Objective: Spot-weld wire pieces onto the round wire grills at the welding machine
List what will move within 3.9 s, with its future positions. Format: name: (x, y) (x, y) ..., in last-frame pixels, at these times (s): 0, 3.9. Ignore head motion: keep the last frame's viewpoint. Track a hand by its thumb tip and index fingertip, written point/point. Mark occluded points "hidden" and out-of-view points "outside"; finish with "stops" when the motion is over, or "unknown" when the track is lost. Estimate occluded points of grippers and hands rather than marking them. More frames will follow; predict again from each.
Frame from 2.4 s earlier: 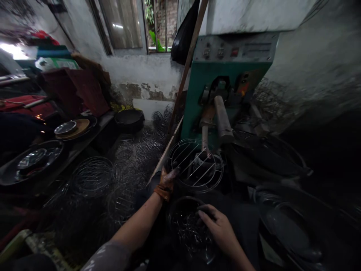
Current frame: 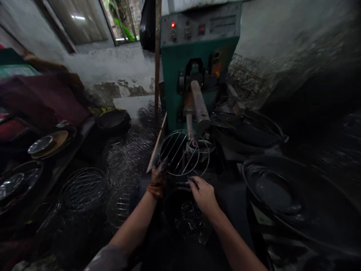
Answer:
round wire grill: (184, 154) (185, 137)
small bent wire piece: (190, 181) (197, 150)
left hand: (165, 161)/(161, 158) (176, 136)/(167, 134)
right hand: (190, 181)/(186, 180) (195, 149)/(195, 151)

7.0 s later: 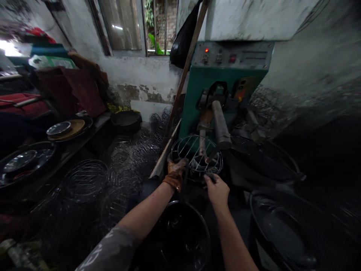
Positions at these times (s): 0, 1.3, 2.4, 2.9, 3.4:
small bent wire piece: (206, 175) (208, 165) hidden hidden hidden
left hand: (189, 159)/(176, 154) (190, 150)/(182, 150) unknown
right hand: (205, 174)/(204, 175) (207, 165)/(206, 168) unknown

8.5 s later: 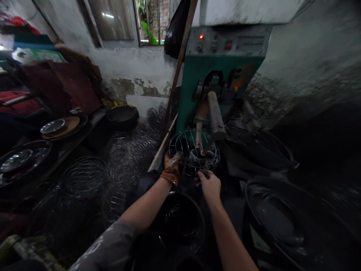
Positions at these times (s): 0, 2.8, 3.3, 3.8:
right hand: (198, 169)/(199, 172) (180, 219)/(174, 211) (166, 230)/(163, 227) (178, 219)/(174, 216)

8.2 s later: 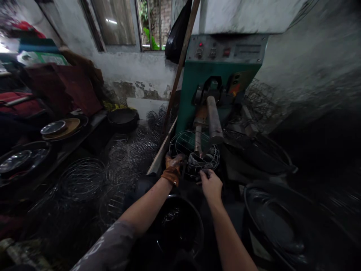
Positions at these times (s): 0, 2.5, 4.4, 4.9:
small bent wire piece: hidden (192, 194) (201, 165) hidden
right hand: (200, 168)/(200, 172) (190, 194)/(192, 194) (196, 171)/(196, 169) (171, 239)/(164, 228)

